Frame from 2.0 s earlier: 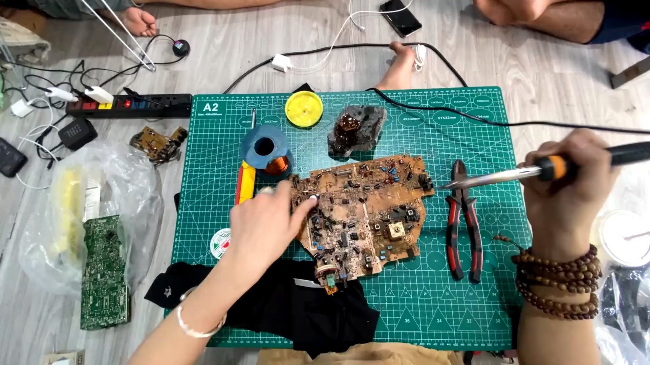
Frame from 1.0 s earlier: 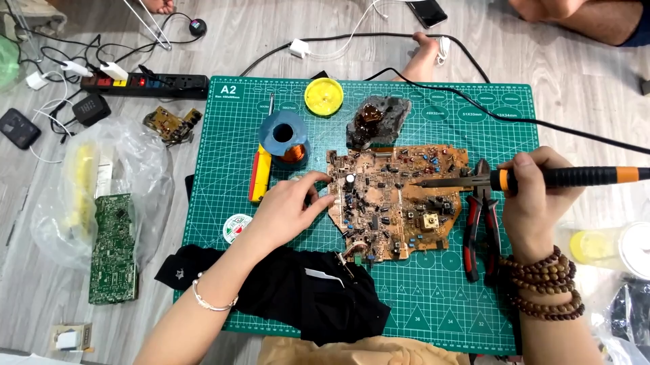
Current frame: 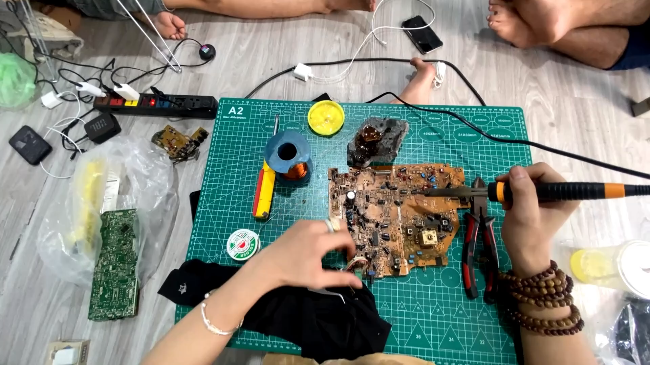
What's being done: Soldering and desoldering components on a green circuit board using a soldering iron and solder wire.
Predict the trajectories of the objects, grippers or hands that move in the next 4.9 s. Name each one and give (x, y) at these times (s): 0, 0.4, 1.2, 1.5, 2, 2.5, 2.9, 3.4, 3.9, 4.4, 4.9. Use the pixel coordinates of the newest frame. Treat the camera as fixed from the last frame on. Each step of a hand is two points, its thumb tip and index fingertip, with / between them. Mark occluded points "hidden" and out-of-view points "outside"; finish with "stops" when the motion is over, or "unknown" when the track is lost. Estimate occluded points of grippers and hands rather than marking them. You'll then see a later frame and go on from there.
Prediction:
black and orange soldering iron: (532, 192) (530, 191) (508, 207) (510, 229) (500, 231) (503, 232) (504, 231) (503, 234) (499, 240) stops
left hand: (360, 286)/(347, 256) (354, 254)/(342, 248) (348, 248)/(330, 247) stops
right hand: (516, 171)/(507, 184) (513, 173)/(504, 183) (480, 193)/(475, 210) (472, 214)/(476, 235) (462, 217)/(462, 231) (465, 219)/(464, 230) (467, 219)/(467, 231) (466, 220)/(467, 230) (459, 222)/(467, 242) (458, 223)/(476, 248) (459, 224)/(468, 244)

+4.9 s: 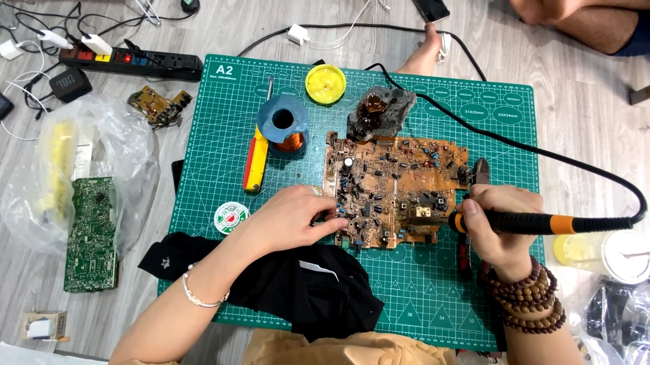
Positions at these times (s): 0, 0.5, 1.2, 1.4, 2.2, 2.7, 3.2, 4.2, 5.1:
right hand: (464, 203)/(470, 223) (463, 206)/(469, 223) (463, 206)/(472, 220) (461, 205)/(470, 225) (462, 202)/(464, 216) (465, 201)/(468, 218) (465, 202)/(473, 222) (468, 201)/(483, 227) (469, 198)/(483, 226)

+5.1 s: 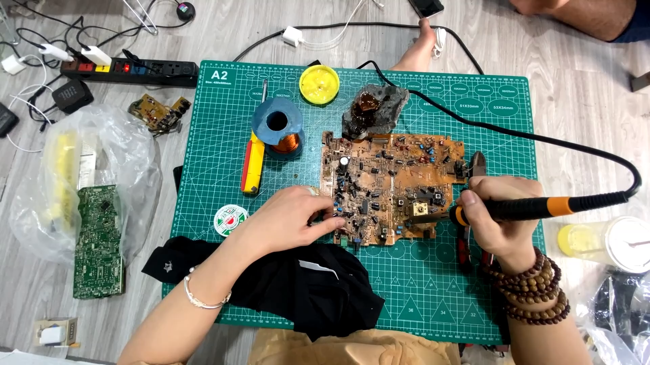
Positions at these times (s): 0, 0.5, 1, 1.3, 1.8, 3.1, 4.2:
black and orange soldering iron: (502, 210) (501, 211) (501, 211) (499, 210) (515, 202) (489, 198) (490, 200)
right hand: (463, 194)/(479, 221) (462, 195)/(481, 221) (462, 193)/(472, 217) (459, 193)/(476, 219) (476, 183)/(479, 198) (457, 178)/(458, 207) (455, 179)/(460, 211)

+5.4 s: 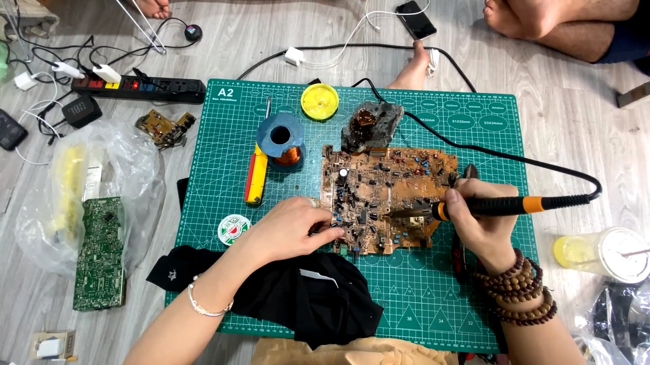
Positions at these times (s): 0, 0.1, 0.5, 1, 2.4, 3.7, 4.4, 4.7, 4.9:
black and orange soldering iron: (481, 207) (480, 207) (480, 207) (479, 207) (480, 209) (547, 164) (551, 160) (562, 160) (566, 162)
left hand: (340, 228)/(314, 238) (340, 228)/(314, 238) (340, 228)/(314, 237) (340, 228)/(315, 237) (340, 228)/(315, 237) (339, 233)/(314, 236) (344, 209)/(322, 208) (362, 185)/(328, 152) (364, 178)/(334, 131)
right hand: (449, 186)/(454, 219) (447, 187)/(453, 219) (448, 189)/(454, 218) (449, 190)/(452, 220) (449, 190)/(456, 222) (533, 141)/(524, 154) (533, 142)/(529, 154) (554, 141)/(546, 154) (557, 142)/(548, 158)

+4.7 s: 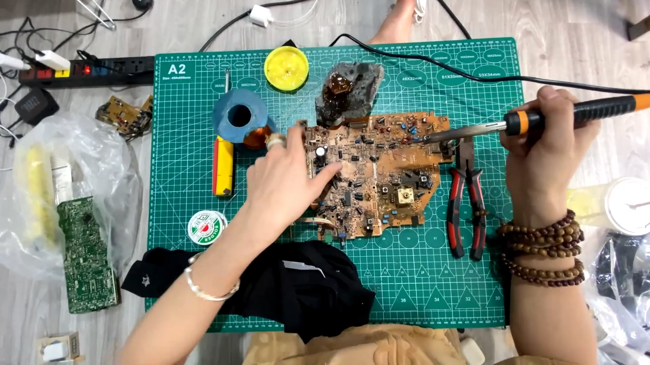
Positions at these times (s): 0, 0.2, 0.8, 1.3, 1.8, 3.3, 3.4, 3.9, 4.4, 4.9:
black and orange soldering iron: (559, 116) (562, 117) (537, 134) (510, 149) (506, 151) stops
large brown circuit board: (370, 176) (372, 177) (379, 164) stops
left hand: (336, 164)/(294, 131) (337, 155)/(299, 106) (338, 149)/(328, 123) (340, 150)/(331, 130) (338, 150)/(331, 132) stops
right hand: (548, 94)/(540, 110) (553, 94)/(542, 114) (515, 119)/(511, 128) (478, 137)/(477, 150) (472, 142)/(468, 155) stops

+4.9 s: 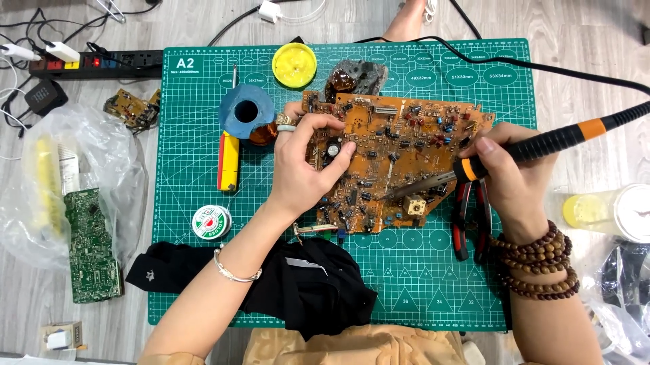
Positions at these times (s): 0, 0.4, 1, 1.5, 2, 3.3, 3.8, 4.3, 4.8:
black and orange soldering iron: (516, 153) (523, 178) (505, 205) (502, 205) (498, 205) (509, 187) (562, 139) (546, 135) (524, 119)
large brown circuit board: (389, 162) (384, 162) (378, 165) (379, 165) (378, 165) (374, 165) (374, 175) (381, 193) (380, 194)
left hand: (351, 149)/(339, 131) (347, 146)/(334, 129) (343, 145)/(330, 128) (343, 145)/(331, 130) (343, 145)/(332, 130) (342, 142)/(331, 126) (331, 132)/(311, 97) (317, 142)/(299, 141) (335, 181)/(319, 159)
right hand: (480, 144)/(475, 152) (481, 166)/(483, 170) (461, 187)/(464, 199) (457, 187)/(458, 197) (454, 187)/(452, 196) (466, 171)/(470, 183) (538, 116)/(526, 131) (522, 112)/(514, 118) (509, 92)/(487, 116)

